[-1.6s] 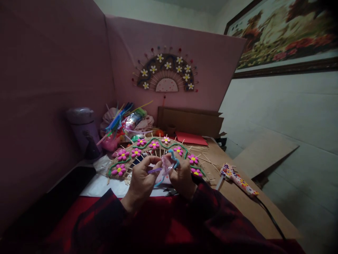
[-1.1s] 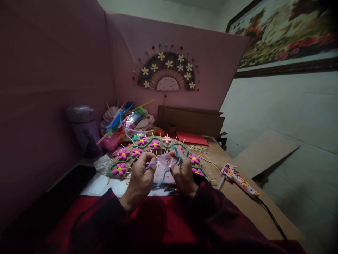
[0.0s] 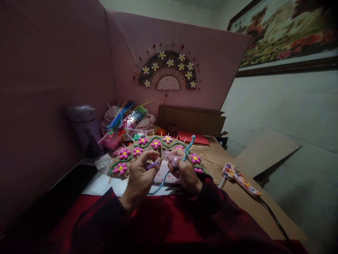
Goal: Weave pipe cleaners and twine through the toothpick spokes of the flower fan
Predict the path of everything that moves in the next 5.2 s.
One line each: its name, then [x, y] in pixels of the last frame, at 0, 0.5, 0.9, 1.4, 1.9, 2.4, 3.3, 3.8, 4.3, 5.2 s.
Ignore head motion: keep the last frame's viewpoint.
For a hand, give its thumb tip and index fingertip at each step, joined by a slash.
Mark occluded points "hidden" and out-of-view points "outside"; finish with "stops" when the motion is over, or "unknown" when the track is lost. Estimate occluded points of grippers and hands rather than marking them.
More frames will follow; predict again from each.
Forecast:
light blue pipe cleaner: [184, 159] [182, 160] [182, 162] [176, 168] [183, 163] [173, 172] [174, 178] [168, 169] [177, 170] [182, 167]
purple pipe cleaner: [152, 166] [150, 160] [154, 164] [156, 163] [150, 156] [153, 163] [152, 162] [156, 164] [144, 157] [149, 157]
small clear pinkish plastic bag: [169, 158] [170, 161] [169, 162] [166, 168] [168, 160] [168, 164] [167, 167] [166, 164] [159, 159] [160, 154]
left hand: [161, 160]/[159, 158] [162, 159]/[159, 163] [160, 161]/[161, 161] [161, 163]/[161, 164] [158, 156]/[152, 161] [164, 162]/[157, 165] [163, 161]/[159, 166] [168, 165]/[160, 170] [155, 153]/[150, 160] [159, 157]/[158, 158]
right hand: [172, 160]/[170, 158] [170, 164]/[164, 158] [169, 165]/[163, 156] [168, 168]/[163, 163] [176, 162]/[169, 153] [171, 163]/[168, 161] [169, 167]/[165, 157] [170, 168]/[167, 156] [166, 164]/[167, 161] [166, 156]/[168, 161]

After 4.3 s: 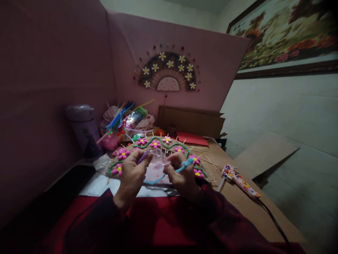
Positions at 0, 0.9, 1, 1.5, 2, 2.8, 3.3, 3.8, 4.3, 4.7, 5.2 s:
light blue pipe cleaner: [176, 171] [181, 168] [181, 168] [192, 168] [184, 162] [183, 171] [179, 174] [184, 173] [185, 166] stops
purple pipe cleaner: [143, 157] [148, 158] [151, 161] [141, 154] [145, 189] [149, 161] [152, 164] [148, 162] [147, 159] [142, 152] [146, 155]
left hand: [155, 154]/[149, 161] [158, 158]/[157, 158] [161, 160]/[158, 160] [150, 156]/[147, 152] [156, 160]/[151, 168] [157, 160]/[154, 159] [158, 165]/[158, 164] [154, 162]/[152, 164] [158, 157]/[154, 155] [149, 154]/[149, 150] [155, 158]/[153, 155]
right hand: [166, 164]/[166, 161] [166, 157]/[167, 161] [166, 156]/[167, 161] [178, 152]/[171, 157] [169, 155]/[170, 160] [170, 157]/[169, 164] [165, 163]/[164, 171] [168, 161]/[168, 169] [171, 157]/[170, 164] [172, 154]/[171, 168] [165, 158]/[167, 164]

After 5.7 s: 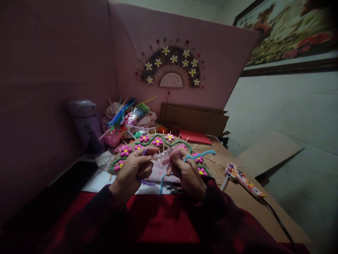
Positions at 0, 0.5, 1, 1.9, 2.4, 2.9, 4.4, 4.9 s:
purple pipe cleaner: [146, 183] [148, 188] [147, 182] [145, 174] hidden hidden [108, 159] [108, 159]
small clear pinkish plastic bag: [163, 157] [170, 160] [168, 155] [171, 152] [170, 153] [171, 153] [165, 153] [166, 155]
left hand: [157, 157]/[158, 150] [167, 161]/[164, 161] [160, 155]/[156, 159] [151, 148]/[148, 148] [152, 148]/[152, 147] [118, 142]/[119, 138] [161, 154]/[158, 158] [166, 162]/[164, 165]
right hand: [172, 150]/[171, 160] [168, 153]/[169, 158] [176, 149]/[177, 155] [178, 149]/[178, 154] [178, 148]/[178, 154] [178, 148]/[179, 153] [172, 152]/[174, 153] [172, 153]/[174, 153]

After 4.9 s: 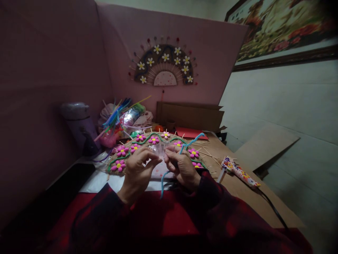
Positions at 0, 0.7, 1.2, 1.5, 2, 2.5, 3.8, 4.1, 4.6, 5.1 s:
light blue pipe cleaner: [182, 150] [182, 151] [179, 159] [178, 157] [174, 154] [171, 155] [171, 155] [174, 153] [176, 152] [177, 152]
small clear pinkish plastic bag: [161, 152] [160, 150] [158, 155] [153, 151] [154, 156] [157, 157] [158, 158] [150, 147] [153, 148] [156, 155]
left hand: [161, 159]/[158, 162] [156, 152]/[154, 153] [153, 153]/[153, 154] [150, 151]/[148, 151] [154, 156]/[153, 157] [153, 155]/[153, 161] [154, 154]/[154, 158] [142, 145]/[148, 143] [147, 149]/[151, 146] [153, 151]/[156, 153]
right hand: [166, 150]/[168, 149] [166, 148]/[169, 151] [163, 152]/[164, 156] [160, 154]/[163, 158] [158, 156]/[158, 157] [156, 157]/[162, 161] [159, 154]/[162, 159] [163, 149]/[161, 154] [164, 152]/[165, 156] [163, 150]/[167, 160]

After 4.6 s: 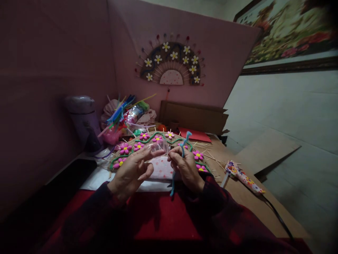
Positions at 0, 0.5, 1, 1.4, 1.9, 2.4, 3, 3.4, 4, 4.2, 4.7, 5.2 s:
small clear pinkish plastic bag: [159, 147] [162, 155] [160, 159] [162, 157] [163, 154] [164, 154] [161, 158] [163, 153] [164, 152] [164, 152] [159, 154] [163, 164]
left hand: [153, 148]/[157, 146] [160, 151]/[162, 153] [153, 146]/[146, 157] [158, 152]/[157, 146] [154, 151]/[150, 153] [158, 151]/[157, 152] [154, 151]/[154, 156] [156, 149]/[155, 152] [161, 153]/[156, 161] [159, 153]/[154, 160] [153, 149]/[150, 147] [158, 157]/[160, 161]
right hand: [170, 152]/[171, 156] [170, 150]/[172, 160] [171, 150]/[172, 159] [171, 149]/[173, 157] [173, 148]/[175, 156] [172, 148]/[175, 157] [170, 150]/[171, 157] [173, 148]/[174, 155] [174, 146]/[174, 153] [178, 144]/[178, 153] [170, 152]/[172, 154] [166, 156]/[166, 161]

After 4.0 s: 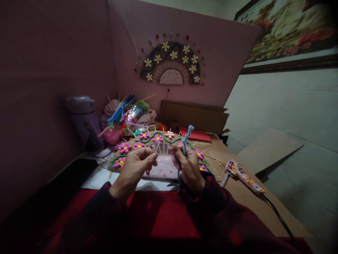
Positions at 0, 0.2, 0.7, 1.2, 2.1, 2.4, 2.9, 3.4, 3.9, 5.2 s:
light blue pipe cleaner: [185, 150] [187, 148] [184, 149] [175, 152] [173, 154] [167, 157] [168, 161] [175, 153] [186, 153] hidden
small clear pinkish plastic bag: [163, 151] [164, 152] [158, 153] [162, 163] [162, 166] [162, 166] [158, 166] [159, 161] [160, 149] [166, 153]
left hand: [160, 153]/[156, 160] [159, 152]/[153, 159] [152, 148]/[149, 146] [157, 156]/[159, 160] [159, 158]/[158, 162] [159, 157]/[157, 163] [154, 154]/[155, 159] [155, 152]/[153, 156] [156, 150]/[151, 147] [162, 151]/[160, 150]
right hand: [174, 145]/[174, 152] [177, 143]/[177, 152] [169, 151]/[171, 154] [165, 155]/[166, 160] [164, 158]/[167, 164] [164, 158]/[164, 162] [161, 160]/[162, 163] [166, 151]/[169, 154] [183, 136]/[180, 143] [211, 118]/[201, 126]

